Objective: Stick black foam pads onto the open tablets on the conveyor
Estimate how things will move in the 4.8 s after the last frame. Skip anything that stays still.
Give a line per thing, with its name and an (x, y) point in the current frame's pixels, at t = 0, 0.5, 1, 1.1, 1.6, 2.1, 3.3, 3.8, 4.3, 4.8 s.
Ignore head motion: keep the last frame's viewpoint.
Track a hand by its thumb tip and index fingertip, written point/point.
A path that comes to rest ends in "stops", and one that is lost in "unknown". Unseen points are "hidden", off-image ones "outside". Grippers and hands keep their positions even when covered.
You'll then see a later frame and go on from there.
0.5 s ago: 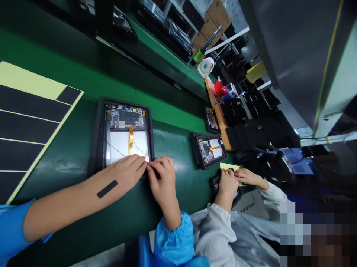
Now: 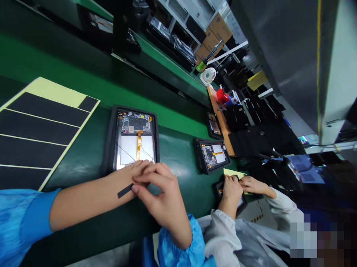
narrow black foam strip: (126, 191) (127, 198) (156, 170) (151, 167) (148, 165) (149, 162) (153, 162) (154, 160) hidden hidden
right hand: (132, 184)/(130, 183) (135, 200)/(134, 205) (154, 174)/(160, 175) (151, 168)/(155, 169) (153, 165)/(153, 166) (153, 165)/(153, 165) (160, 165)/(154, 162) (159, 163)/(155, 159) stops

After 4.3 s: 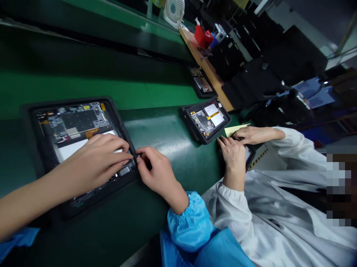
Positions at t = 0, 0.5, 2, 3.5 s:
left hand: (128, 162)/(132, 158) (129, 157)/(128, 162) (118, 170)/(126, 163) (0, 184)/outside
right hand: (138, 159)/(133, 155) (138, 158)/(132, 155) (137, 158)/(131, 155) outside

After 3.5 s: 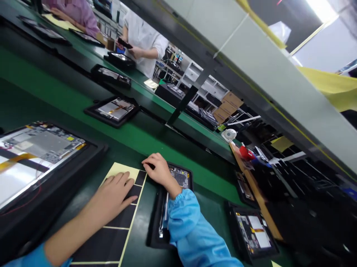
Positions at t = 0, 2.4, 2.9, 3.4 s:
wide black foam pad: (141, 178) hidden outside (174, 260)
right hand: (143, 166)/(140, 166) (162, 258)/(164, 261) outside outside

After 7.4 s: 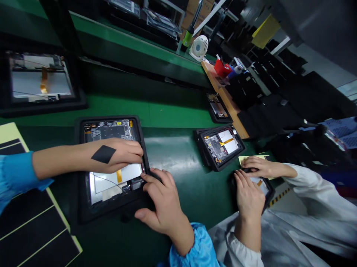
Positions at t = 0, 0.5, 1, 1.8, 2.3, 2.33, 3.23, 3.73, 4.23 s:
wide black foam pad: hidden hidden (112, 157) (118, 155) (117, 136) (117, 135) (122, 158) (121, 145) (120, 136)
right hand: (125, 218)/(138, 192) (121, 227)/(138, 196) (121, 225)/(137, 196) (119, 224)/(137, 194) (122, 221)/(139, 194) (123, 220)/(139, 194) (123, 222)/(141, 193) (124, 219)/(141, 193) (147, 154)/(145, 156)

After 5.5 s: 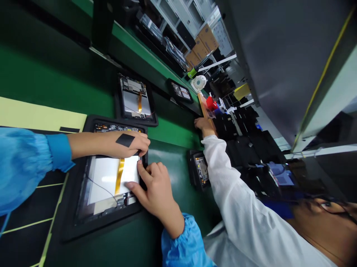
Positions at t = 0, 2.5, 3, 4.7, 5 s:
open tablet in black tray: (136, 99) (136, 93) (115, 142) (76, 175) (74, 174)
wide black foam pad: (125, 140) (33, 149) hidden outside outside
small black foam pad: hidden hidden hidden (128, 187) (108, 207)
left hand: (139, 149)/(138, 157) (81, 130)/(87, 122) (19, 111)/(48, 89) (67, 227)/(97, 218) (79, 216)/(98, 212)
right hand: (127, 181)/(136, 164) (157, 86)/(156, 90) (133, 160)/(141, 139) (125, 190)/(124, 189) (120, 209)/(108, 206)

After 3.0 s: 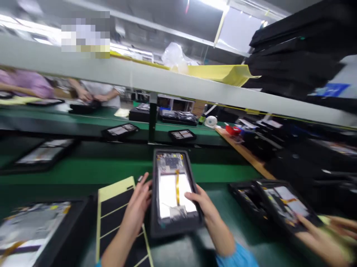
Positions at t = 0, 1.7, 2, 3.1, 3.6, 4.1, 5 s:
open tablet in black tray: (174, 189) (161, 215) stops
wide black foam pad: hidden outside (141, 254) outside outside outside outside
small black foam pad: hidden (188, 223) (182, 238) hidden hidden hidden hidden
short black foam strip: hidden hidden hidden hidden hidden (187, 222) (180, 237)
left hand: (147, 185)/(146, 174) (165, 255)/(177, 252) (168, 246)/(177, 248) unknown
right hand: (184, 196)/(185, 185) (187, 224)/(187, 226) (189, 240)/(181, 238) (179, 244)/(172, 239) outside (198, 229)/(189, 228) (191, 248)/(179, 241)

